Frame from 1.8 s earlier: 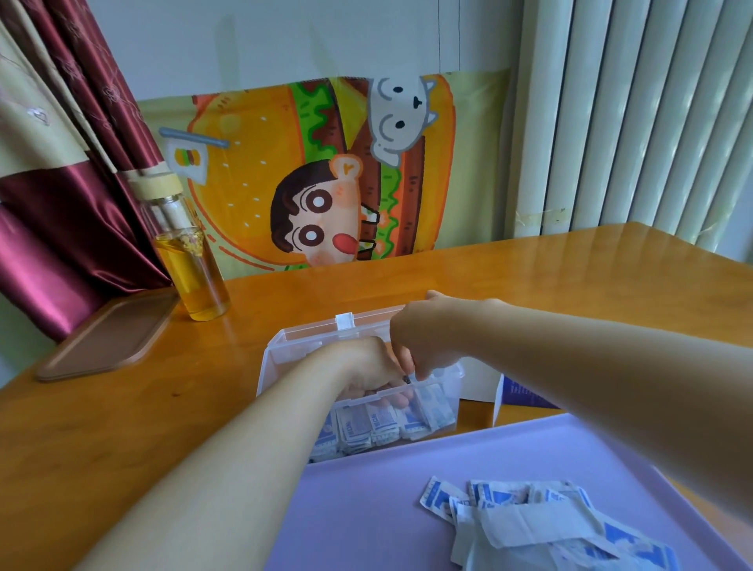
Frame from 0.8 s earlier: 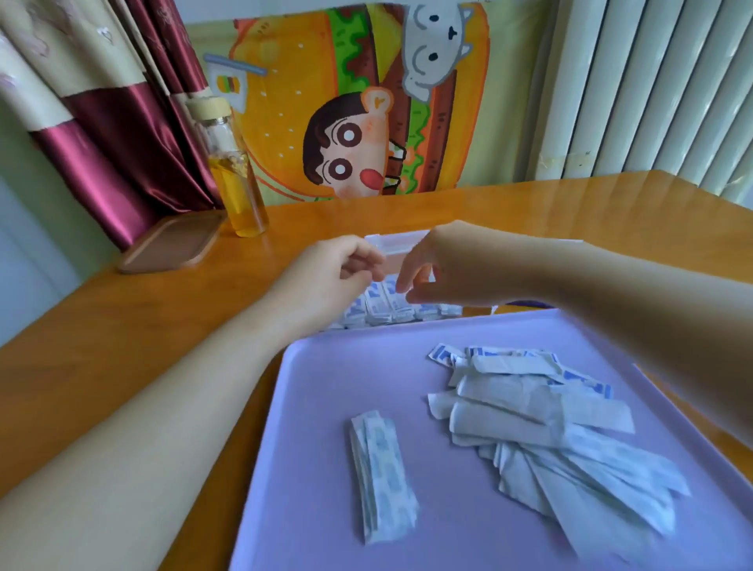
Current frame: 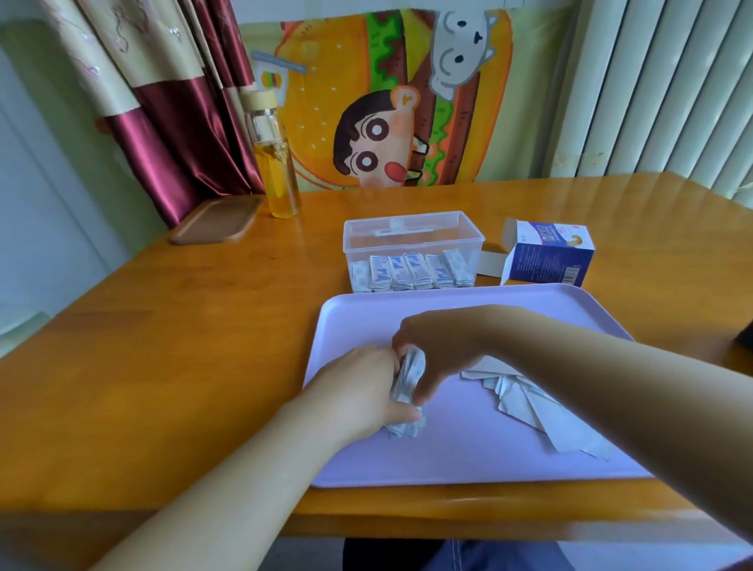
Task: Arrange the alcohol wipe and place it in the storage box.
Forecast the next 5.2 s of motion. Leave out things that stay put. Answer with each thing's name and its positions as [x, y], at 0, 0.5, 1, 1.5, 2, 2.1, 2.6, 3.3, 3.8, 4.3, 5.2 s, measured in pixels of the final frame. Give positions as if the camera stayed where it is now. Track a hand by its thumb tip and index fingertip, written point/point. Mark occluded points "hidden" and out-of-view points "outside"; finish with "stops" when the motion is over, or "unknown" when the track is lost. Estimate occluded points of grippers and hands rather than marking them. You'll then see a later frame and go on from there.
stack of pale patterned wipe packets: [407, 391] [407, 395] [400, 392] [399, 393] [403, 390] [402, 388] [410, 390] [399, 352] [399, 353] [408, 353] [368, 204]
left hand: [423, 407]/[396, 386] [421, 407]/[392, 380] [397, 396]/[385, 356] [413, 403]/[388, 369] [413, 406]/[387, 375] [411, 405]/[389, 379] [402, 390]/[393, 386] [386, 357]/[386, 301] [389, 357]/[380, 304] [392, 354]/[394, 308] [380, 211]/[396, 209]
right hand: [408, 402]/[392, 363] [410, 405]/[406, 371] [406, 389]/[390, 363] [404, 396]/[369, 368] [412, 392]/[376, 368] [414, 388]/[378, 367] [424, 393]/[412, 369] [405, 364]/[405, 342] [416, 352]/[409, 341] [416, 348]/[400, 331] [380, 188]/[367, 159]

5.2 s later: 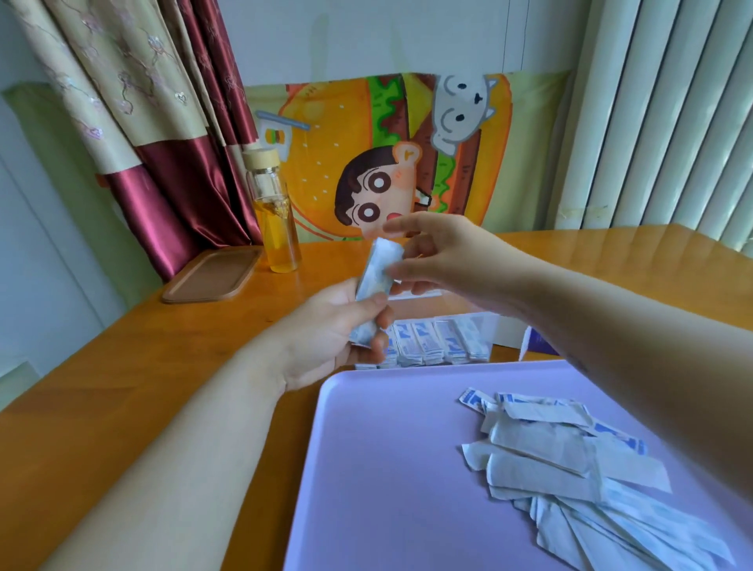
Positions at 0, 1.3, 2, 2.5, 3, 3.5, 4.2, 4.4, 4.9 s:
stack of pale patterned wipe packets: [375, 288] [368, 322] [364, 343] stops
pile of white wipe packets: [582, 489] [582, 489] [582, 489] [582, 489] [582, 489] [582, 489] [471, 481] [451, 480] [451, 485]
bunch of blue and white wipe packets: hidden hidden hidden hidden hidden hidden hidden [414, 458] [391, 416]
left hand: [388, 295]/[406, 291] [361, 313]/[369, 305] [363, 311]/[370, 306] [363, 311]/[369, 307] [362, 310]/[366, 308] [502, 413]/[509, 378] [494, 499]/[482, 424] [430, 489]/[427, 418] [374, 422]/[357, 442]
right hand: [388, 271]/[374, 238] [372, 321]/[363, 314] [364, 321]/[363, 306] [388, 312]/[381, 318] [398, 286]/[387, 295] [567, 516]/[525, 387] [486, 566]/[471, 438] [470, 553]/[441, 437] [453, 528]/[436, 433]

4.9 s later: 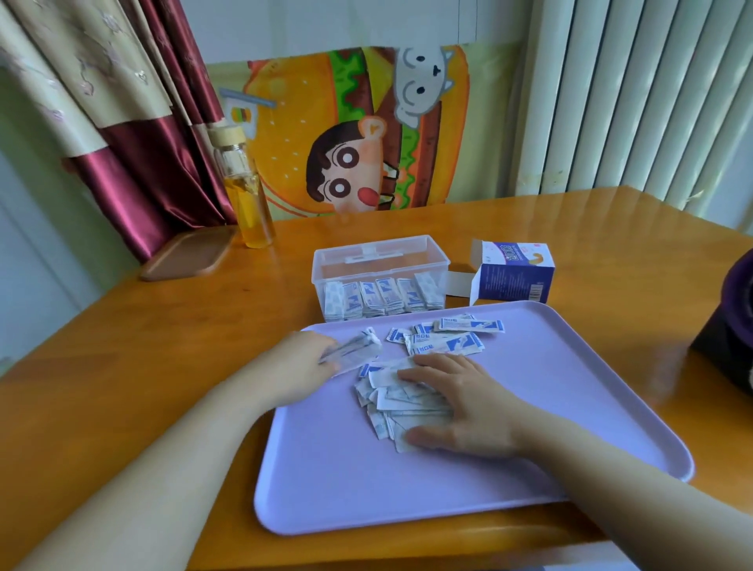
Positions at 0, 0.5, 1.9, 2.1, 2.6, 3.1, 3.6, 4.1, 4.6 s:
pile of white wipe packets: [406, 406] [426, 415] stops
bunch of blue and white wipe packets: [352, 351] [376, 313] [347, 313] [341, 326] [365, 338] [371, 336] [366, 332] [371, 335] [370, 337]
single pale patterned wipe packet: hidden [375, 367] [364, 302] [364, 347] [371, 362] [354, 379] [355, 369] [351, 378] [349, 379]
left hand: [338, 359]/[321, 372] [386, 325]/[397, 310] [367, 303]/[375, 297] [358, 310]/[369, 301] [371, 324]/[396, 314] [386, 326]/[396, 320] [368, 326]/[384, 318] [377, 325]/[389, 322] [373, 328]/[382, 320]
right hand: [401, 430]/[390, 361] [393, 302]/[396, 309] [389, 329]/[380, 331] [401, 302]/[395, 306] [390, 316]/[388, 314] [377, 315]/[392, 326] [396, 297]/[397, 310] [381, 326]/[378, 324] [379, 326]/[377, 327]

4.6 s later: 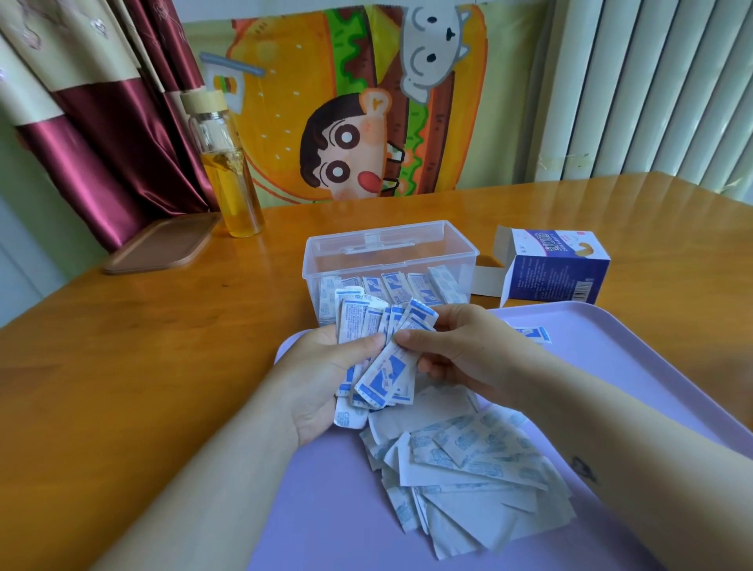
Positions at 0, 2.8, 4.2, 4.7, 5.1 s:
bunch of blue and white wipe packets: [379, 351] [403, 331] [394, 330] [384, 305] [352, 336]
single pale patterned wipe packet: [351, 406] [353, 410] [338, 321] [323, 294] [323, 309]
left hand: [383, 338]/[394, 327] [396, 325]/[407, 327] [385, 320]/[392, 312] [369, 296]/[364, 282] [333, 337]/[331, 340]
right hand: [392, 335]/[388, 337] [406, 314]/[391, 310] [405, 311]/[390, 302] [390, 298]/[386, 305] [363, 342]/[388, 341]

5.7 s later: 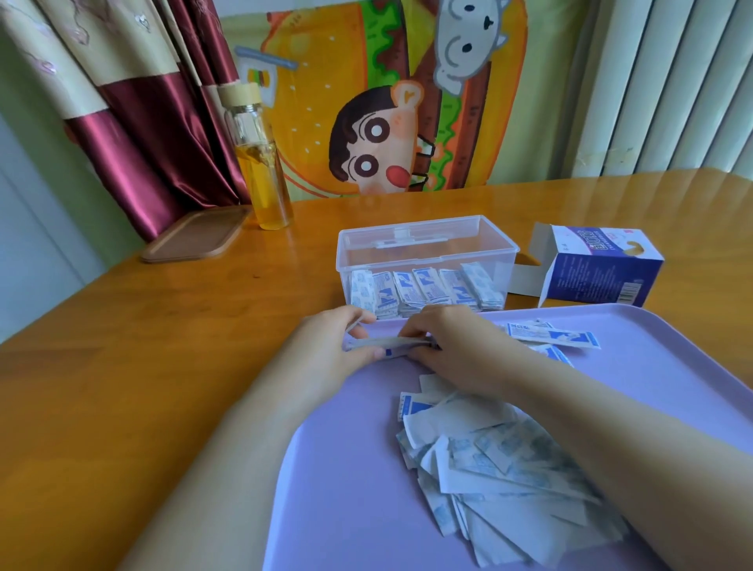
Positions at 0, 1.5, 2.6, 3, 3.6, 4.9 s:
bunch of blue and white wipe packets: [388, 345] [454, 231] [437, 265] [437, 266] hidden hidden
single pale patterned wipe packet: [355, 321] [431, 207] hidden hidden [415, 230] [369, 319]
left hand: [385, 344]/[380, 316] [449, 233]/[430, 236] [436, 286]/[434, 282] [435, 287]/[425, 280] [454, 233]/[473, 238] [390, 294]/[415, 291]
right hand: [407, 341]/[396, 339] [454, 216]/[454, 218] [450, 259]/[446, 248] [448, 257]/[444, 240] [436, 200]/[432, 204] [506, 351]/[497, 337]

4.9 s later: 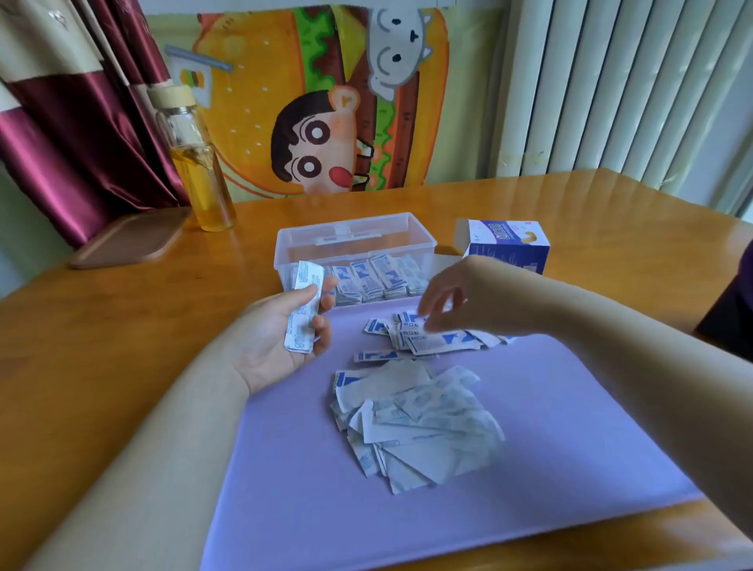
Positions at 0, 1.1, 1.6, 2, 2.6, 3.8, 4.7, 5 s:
single pale patterned wipe packet: [304, 307] [302, 333] [301, 316] [323, 319] [286, 289] [303, 299] [291, 279] [283, 323]
blue and white wipe packet: [445, 341] [306, 325] [297, 365] [253, 380] stops
blue and white wipe packet: [384, 356] [384, 356] [378, 354] [380, 351] [311, 312] [301, 367] stops
blue and white wipe packet: hidden hidden hidden hidden hidden [498, 342] [332, 305] [312, 355]
left hand: [322, 284]/[344, 281] [343, 316]/[352, 309] [331, 343]/[311, 332] [339, 347]/[331, 339] [317, 285]/[314, 295] [323, 309]/[323, 295] [318, 289]/[315, 287] [311, 332]/[306, 326]
right hand: [420, 326]/[413, 315] [335, 303]/[309, 296] [370, 364]/[368, 341] [372, 362]/[377, 339] [325, 282]/[321, 283] [476, 347]/[474, 322] [341, 318]/[352, 319] [347, 290]/[332, 288]

